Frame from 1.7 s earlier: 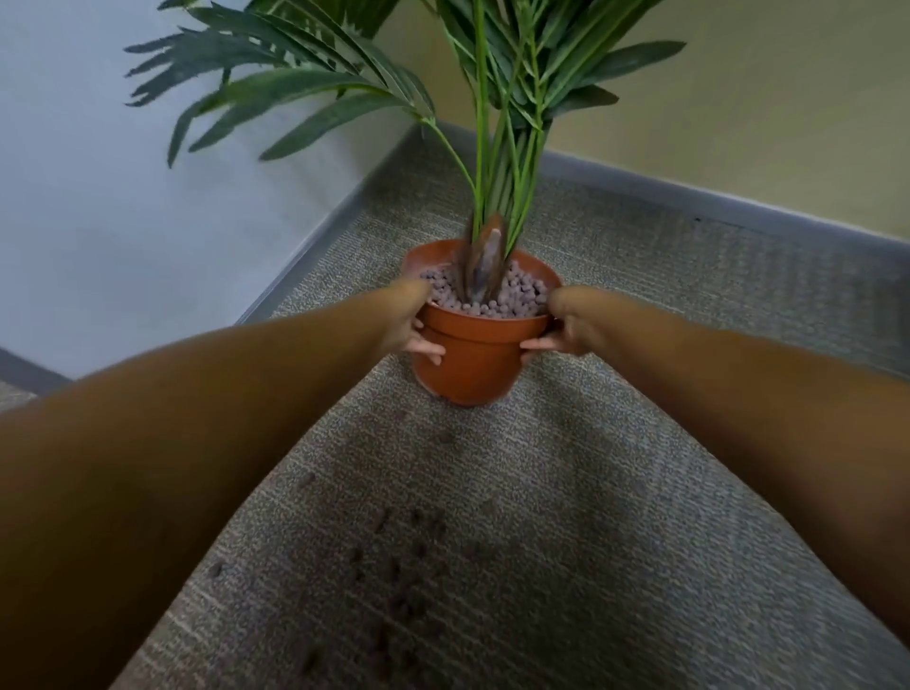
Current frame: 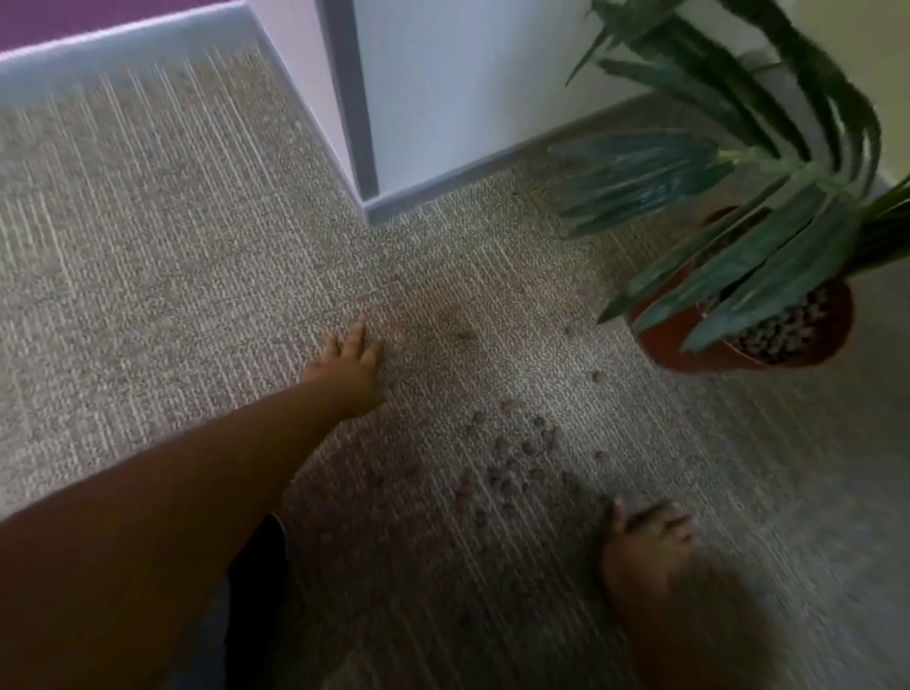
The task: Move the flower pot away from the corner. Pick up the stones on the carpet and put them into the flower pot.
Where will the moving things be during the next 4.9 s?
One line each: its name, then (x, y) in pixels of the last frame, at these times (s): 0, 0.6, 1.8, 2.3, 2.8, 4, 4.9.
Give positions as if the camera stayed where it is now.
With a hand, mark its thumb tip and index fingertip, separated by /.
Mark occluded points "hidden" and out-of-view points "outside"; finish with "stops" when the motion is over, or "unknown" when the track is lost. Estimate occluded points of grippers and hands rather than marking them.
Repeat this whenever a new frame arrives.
left hand: (389, 389)/(381, 334) (435, 397)/(451, 356) (380, 355)/(384, 356) (629, 345)/(639, 355) (597, 334)/(598, 340) (342, 375)/(350, 360) (412, 468)/(414, 456)
right hand: (625, 503)/(676, 510) (580, 420)/(590, 395) (602, 406)/(599, 392) (697, 346)/(709, 334) (719, 350)/(736, 335) (507, 420)/(502, 394) (531, 441)/(524, 434)

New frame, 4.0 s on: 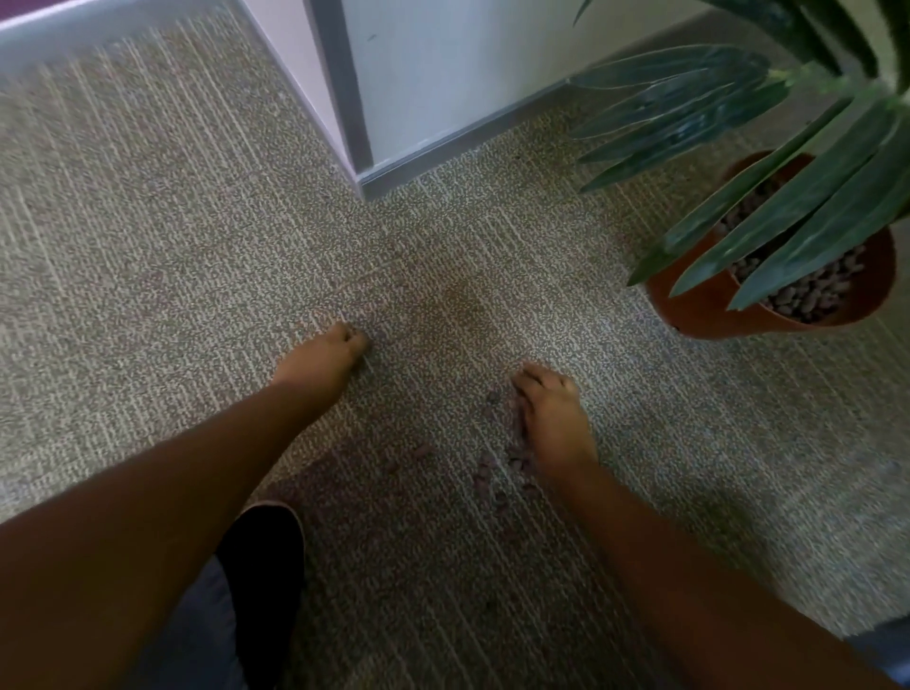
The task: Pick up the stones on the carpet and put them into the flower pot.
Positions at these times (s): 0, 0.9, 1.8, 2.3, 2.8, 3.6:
left hand: (348, 362)/(355, 345) (427, 452)/(428, 440) (573, 354)/(579, 360) unknown
right hand: (523, 398)/(516, 371) (549, 418)/(541, 411) (597, 397)/(594, 394) (795, 246)/(792, 243) (670, 431)/(682, 442) (616, 385)/(622, 379)

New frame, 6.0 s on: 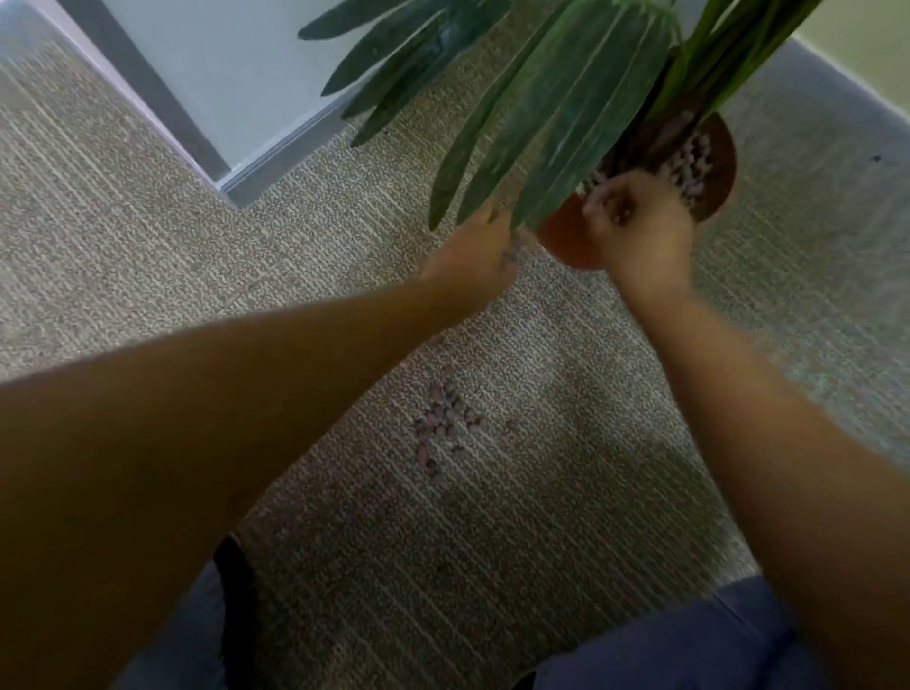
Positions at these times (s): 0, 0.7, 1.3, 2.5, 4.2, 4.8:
left hand: (510, 260)/(516, 233) (396, 489)/(399, 418) (389, 492)/(399, 420) (398, 482)/(401, 416) (521, 249)/(529, 229) (413, 373)/(427, 355)
right hand: (594, 206)/(594, 198) (421, 404)/(440, 351) (438, 412)/(462, 351) (431, 497)/(445, 481) (562, 279)/(575, 278) (469, 444)/(484, 418)

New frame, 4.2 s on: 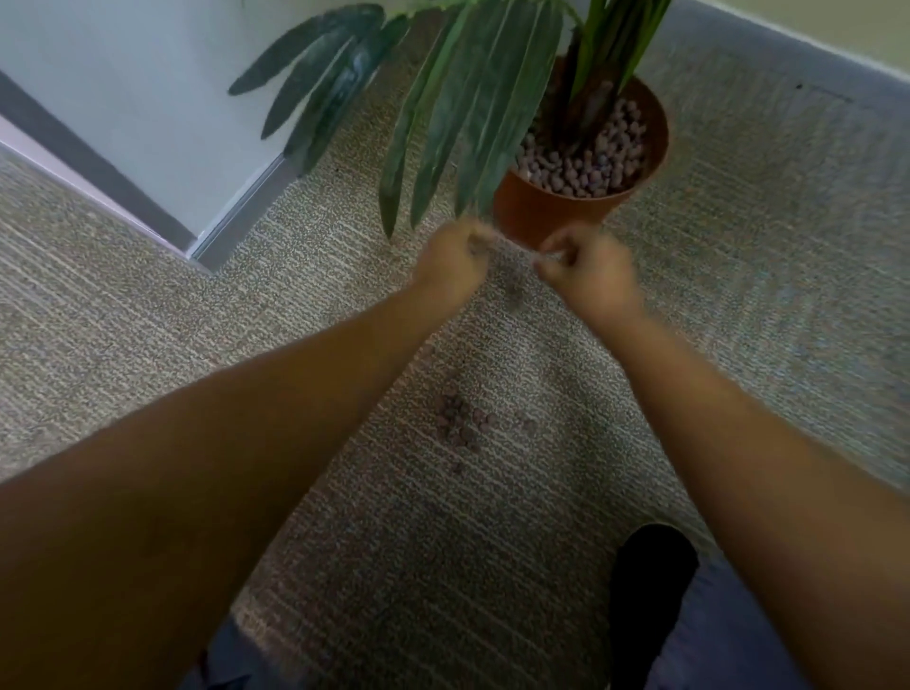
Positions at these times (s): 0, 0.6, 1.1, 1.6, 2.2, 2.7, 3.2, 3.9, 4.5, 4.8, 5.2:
left hand: (485, 243)/(490, 223) (414, 388)/(423, 367) (422, 368)/(431, 363) (456, 353)/(461, 355) (555, 127)/(571, 141) (452, 393)/(464, 376) (443, 421)/(452, 403) (457, 323)/(470, 323) (492, 222)/(498, 206) (452, 405)/(461, 374) (453, 432)/(451, 405)
right hand: (531, 260)/(543, 257) (483, 443)/(492, 414) (494, 421)/(493, 417) (499, 378)/(498, 374) (650, 88)/(560, 113) (509, 378)/(513, 374) (474, 435)/(474, 419) (509, 332)/(508, 324) (568, 216)/(570, 201) (479, 414)/(485, 390) (461, 438)/(463, 404)

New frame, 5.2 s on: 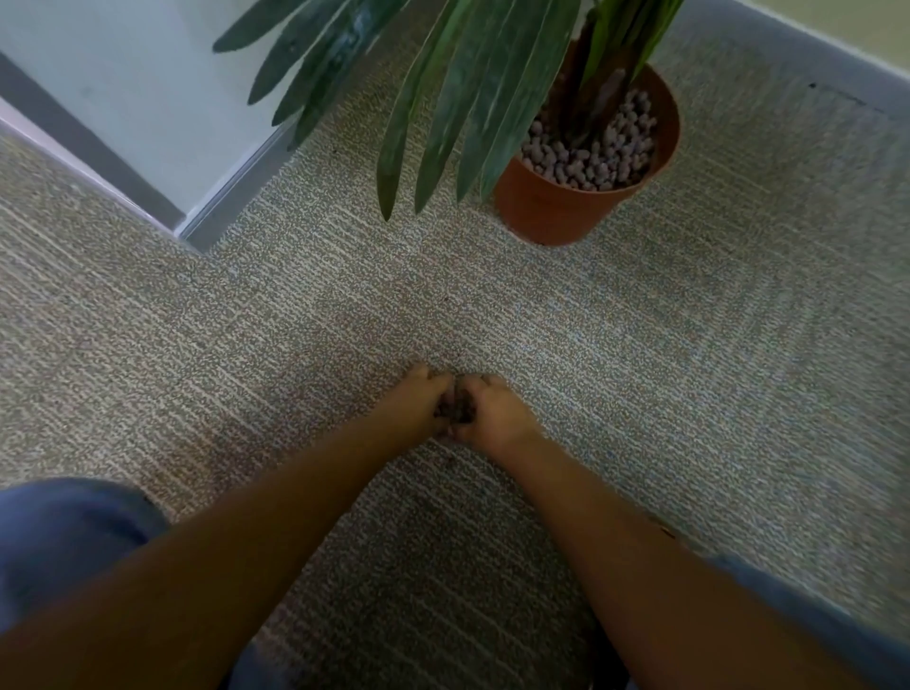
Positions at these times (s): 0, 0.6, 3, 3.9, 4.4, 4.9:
bunch of small brown stones: (455, 407) (452, 431) (448, 443) (449, 437) (509, 393) (514, 385)
left hand: (444, 426)/(444, 398) (436, 427)/(443, 420) (492, 216)/(496, 212) (431, 451)/(434, 427) (448, 445)/(451, 434) (447, 375)/(456, 377)
right hand: (452, 432)/(456, 398) (466, 425)/(465, 416) (573, 211)/(554, 204) (455, 454)/(449, 428) (490, 397)/(497, 389) (502, 353)/(492, 356)

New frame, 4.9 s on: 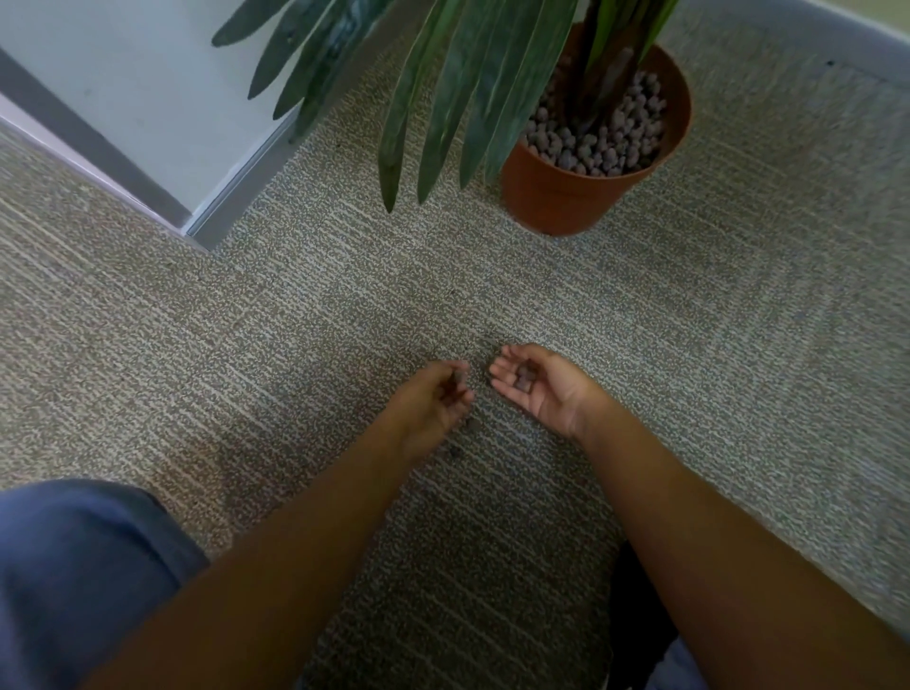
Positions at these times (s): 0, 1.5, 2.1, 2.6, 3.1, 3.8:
bunch of small brown stones: (523, 377) (476, 419) (496, 380) (588, 215) (607, 146) (607, 146)
left hand: (455, 368)/(464, 370) (458, 466)/(452, 434) (466, 378)/(476, 382) (536, 173)/(555, 168) (546, 92)/(564, 103) (537, 110)/(551, 136)
right hand: (510, 344)/(500, 348) (474, 443)/(468, 422) (479, 361)/(475, 370) (588, 185)/(579, 180) (665, 102)/(578, 113) (670, 115)/(584, 143)

